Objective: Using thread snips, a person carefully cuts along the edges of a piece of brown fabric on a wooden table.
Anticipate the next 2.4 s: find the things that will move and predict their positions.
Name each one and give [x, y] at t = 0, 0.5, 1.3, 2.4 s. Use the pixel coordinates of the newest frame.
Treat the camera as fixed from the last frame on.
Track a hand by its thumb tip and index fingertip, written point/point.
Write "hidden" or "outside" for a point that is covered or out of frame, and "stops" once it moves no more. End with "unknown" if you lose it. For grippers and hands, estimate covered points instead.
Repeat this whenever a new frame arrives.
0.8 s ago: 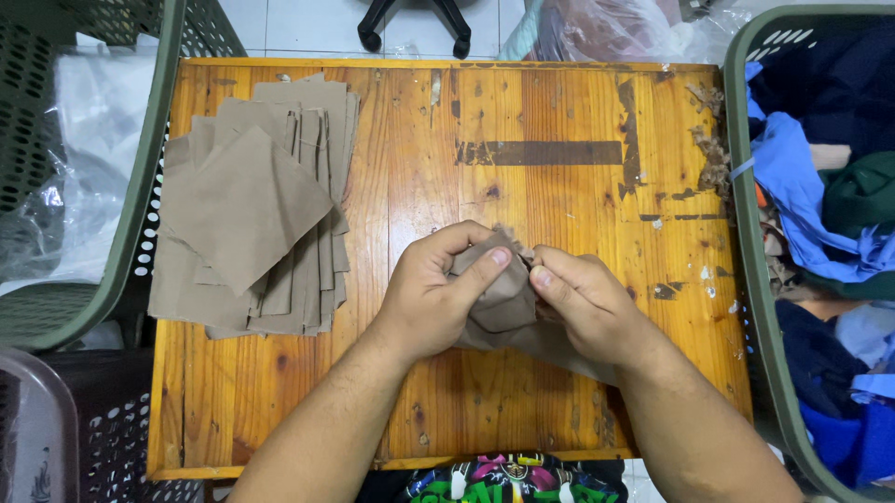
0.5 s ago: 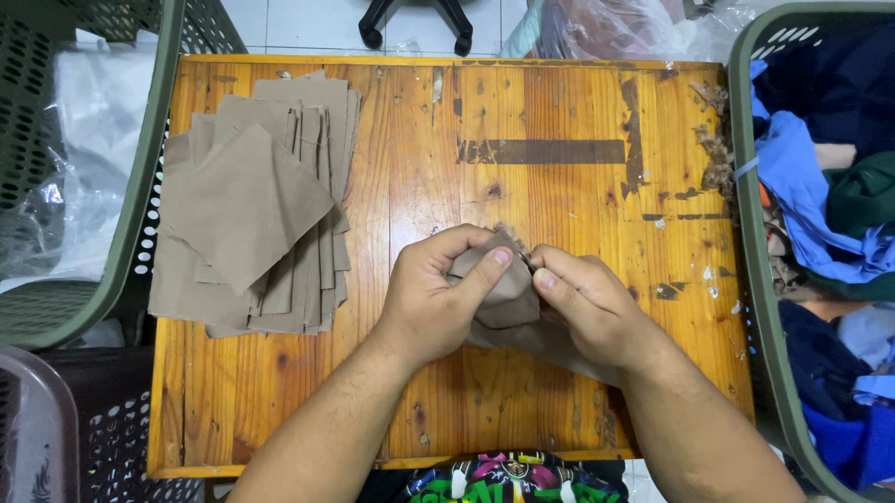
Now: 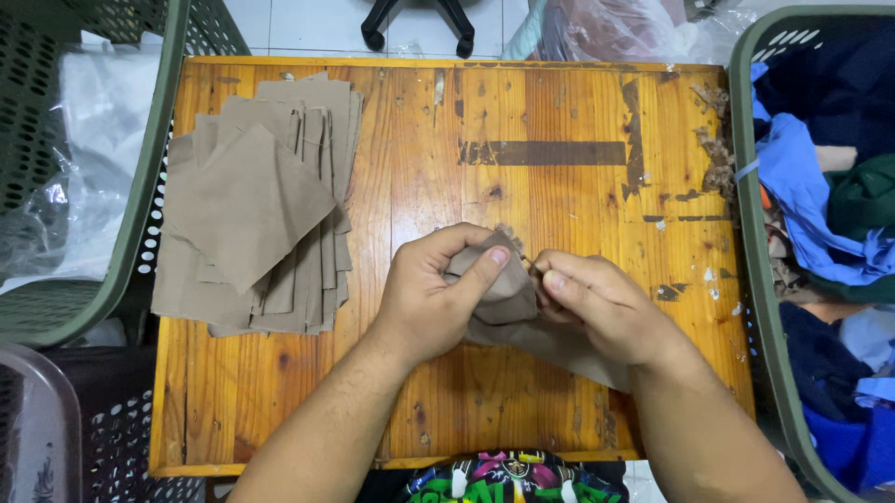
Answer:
right hand: [547, 271]/[539, 308] [542, 268]/[533, 306] [543, 268]/[531, 310] [538, 267]/[521, 309]

